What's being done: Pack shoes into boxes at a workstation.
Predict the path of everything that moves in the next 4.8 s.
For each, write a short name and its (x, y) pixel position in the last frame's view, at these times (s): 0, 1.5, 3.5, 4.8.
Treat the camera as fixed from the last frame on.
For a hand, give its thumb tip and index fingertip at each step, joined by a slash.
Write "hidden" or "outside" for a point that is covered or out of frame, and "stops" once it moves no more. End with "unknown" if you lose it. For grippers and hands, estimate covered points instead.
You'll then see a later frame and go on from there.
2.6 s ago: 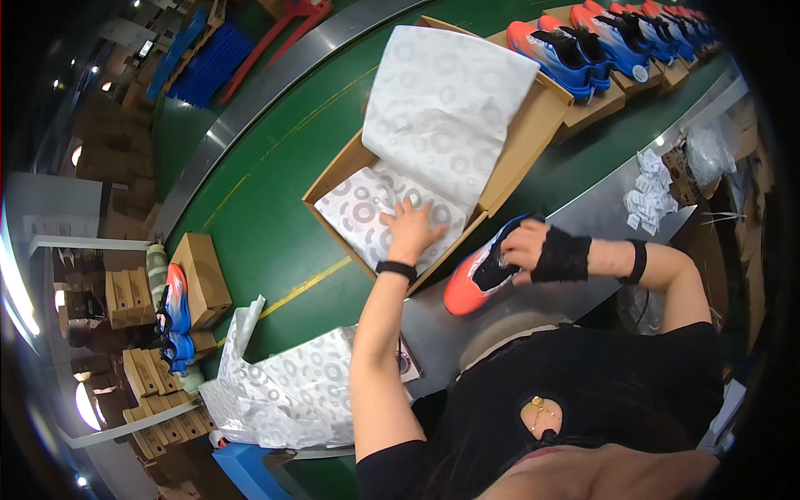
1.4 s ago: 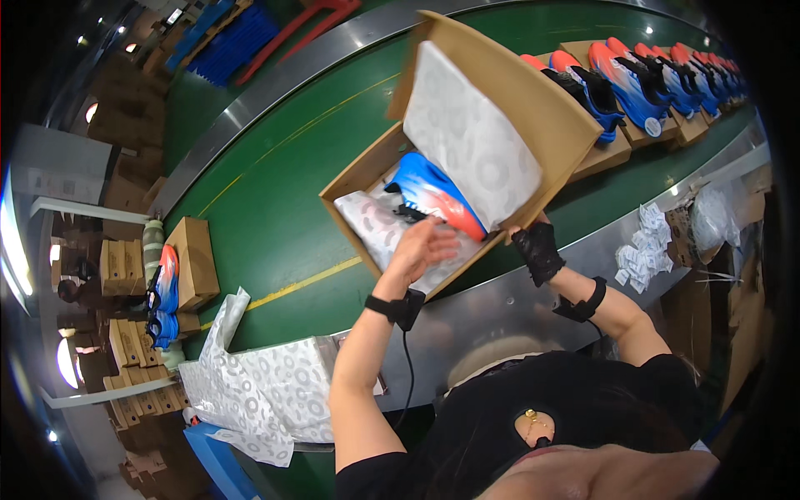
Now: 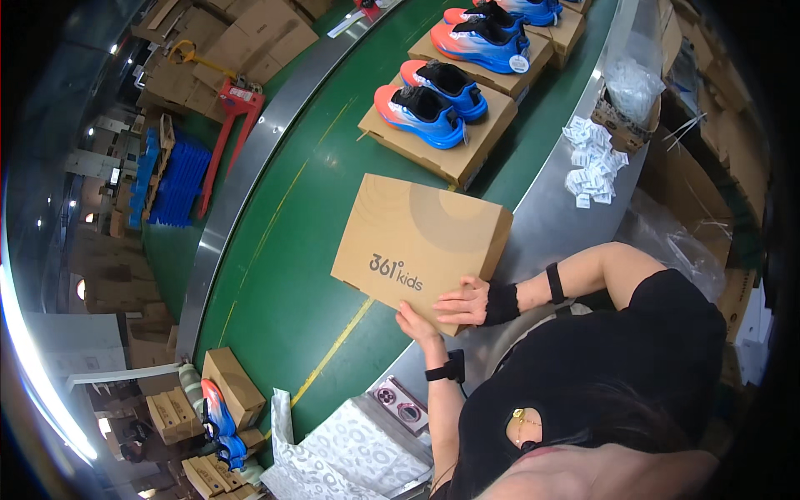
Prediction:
brown 361 kids shoebox: (440, 137) (440, 137) (364, 320) (412, 266)
patterned white tissue sheet: (306, 456) (306, 456) (325, 486) (392, 219)
blue and coral sneaker: (445, 89) (467, 312) stops
left hand: (399, 304)/(405, 298) (463, 309)/(454, 300) outside/(396, 497) (338, 343)/(313, 348)
right hand: (460, 321)/(445, 319) (420, 248)/(418, 242) (406, 331)/(388, 324) (513, 82)/(505, 85)

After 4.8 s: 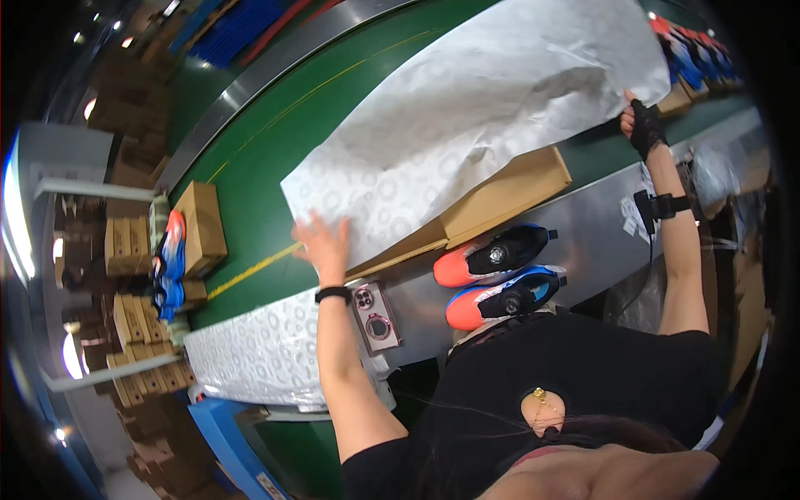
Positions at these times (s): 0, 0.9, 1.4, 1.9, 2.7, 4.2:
brown 361 kids shoebox: (481, 209) (481, 209) (481, 209) (481, 209) (481, 209) (418, 172)
patterned white tissue sheet: (475, 125) (442, 123) (410, 155) (419, 124) (405, 142) hidden
blue and coral sneaker: (504, 299) (497, 301) (459, 130) hidden hidden hidden
left hand: (343, 222)/(313, 216) (337, 229)/(353, 243) (314, 254)/(325, 261) (373, 192)/(372, 181) (465, 272)/(455, 235) (386, 211)/(389, 212)
right hand: (630, 93)/(622, 91) (538, 324)/(544, 318) (472, 156)/(484, 157) (397, 220)/(393, 211) (516, 243)/(520, 258) (498, 197)/(467, 181)

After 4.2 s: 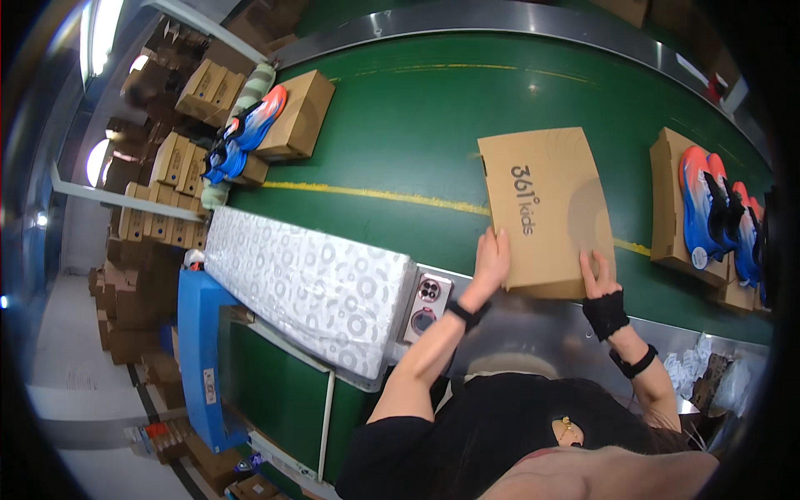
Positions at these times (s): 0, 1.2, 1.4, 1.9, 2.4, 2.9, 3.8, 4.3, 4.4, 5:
brown 361 kids shoebox: (678, 219) (678, 219) (678, 219) (678, 219) (678, 219) (680, 219) hidden hidden hidden (581, 247)
patterned white tissue sheet: (312, 285) (312, 285) (312, 285) (312, 285) (312, 285) (312, 285) (312, 285) (312, 285) (312, 285) (498, 242)
blue and coral sneaker: (700, 206) (692, 205) (673, 237) (553, 369) stops
blue and coral sneaker: (724, 203) (728, 202) (723, 244) (583, 341) (573, 337) stops
left hand: (505, 228)/(503, 229) (301, 358)/(320, 341) (410, 309)/(412, 296) (573, 302)/(555, 302) (603, 288)/(596, 261) (599, 274)/(598, 240) (351, 291)/(345, 279) (332, 289)/(317, 280) (310, 297)/(299, 298) (530, 229)/(522, 202)
right hand: (599, 285)/(587, 255) (702, 217)/(709, 218) (679, 268)/(686, 267) (611, 275)/(615, 263) (609, 186)/(623, 178) (609, 211)/(619, 181) unknown

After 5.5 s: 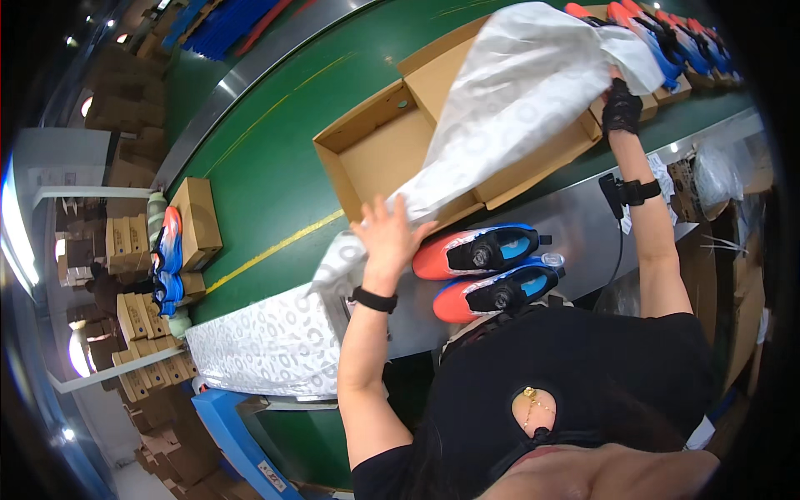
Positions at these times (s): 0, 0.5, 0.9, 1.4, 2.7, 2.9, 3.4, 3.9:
brown 361 kids shoebox: (431, 144) (431, 144) (431, 144) (431, 144) (431, 144) (431, 144) (431, 144) (409, 141)
patterned white tissue sheet: (506, 112) (432, 111) (444, 146) (424, 148) (379, 180) (379, 180) (379, 180) (402, 119)
blue and coral sneaker: (496, 291) (496, 291) (496, 291) (395, 297) (356, 252) (356, 252) hidden hidden
blue and coral sneaker: (479, 251) (479, 251) (479, 251) (479, 251) (476, 263) (451, 262) (348, 216) (389, 159)
left hand: (427, 226)/(396, 191) (248, 216)/(240, 187) (312, 233)/(290, 230) (297, 220)/(301, 222) (458, 296)/(440, 254) (452, 290)/(432, 251) (323, 237)/(336, 225) (371, 181)/(386, 182)
right hand: (612, 68)/(612, 72) (630, 74)/(627, 73) (601, 195)/(604, 182) (464, 305)/(472, 291) (502, 257)/(509, 233) (459, 256)/(474, 237) (440, 233)/(448, 226) (464, 198)/(470, 176)

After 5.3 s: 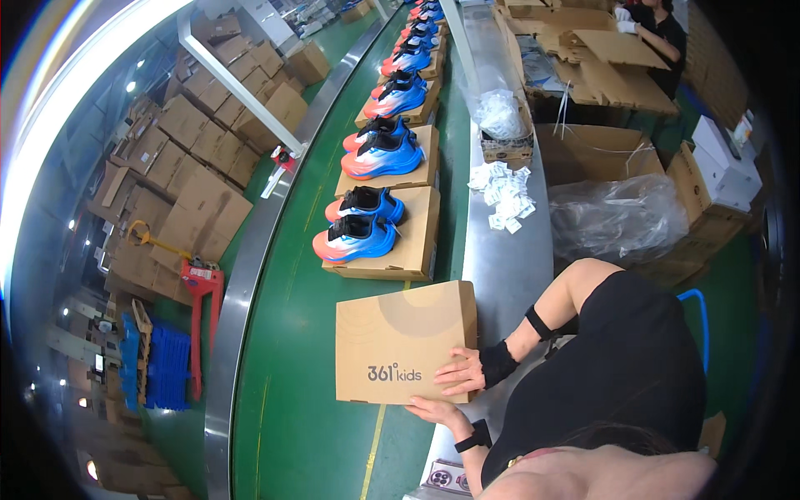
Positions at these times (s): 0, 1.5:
left hand: (409, 400)/(404, 393) outside
right hand: (466, 393)/(444, 394) (481, 312)/(433, 294)

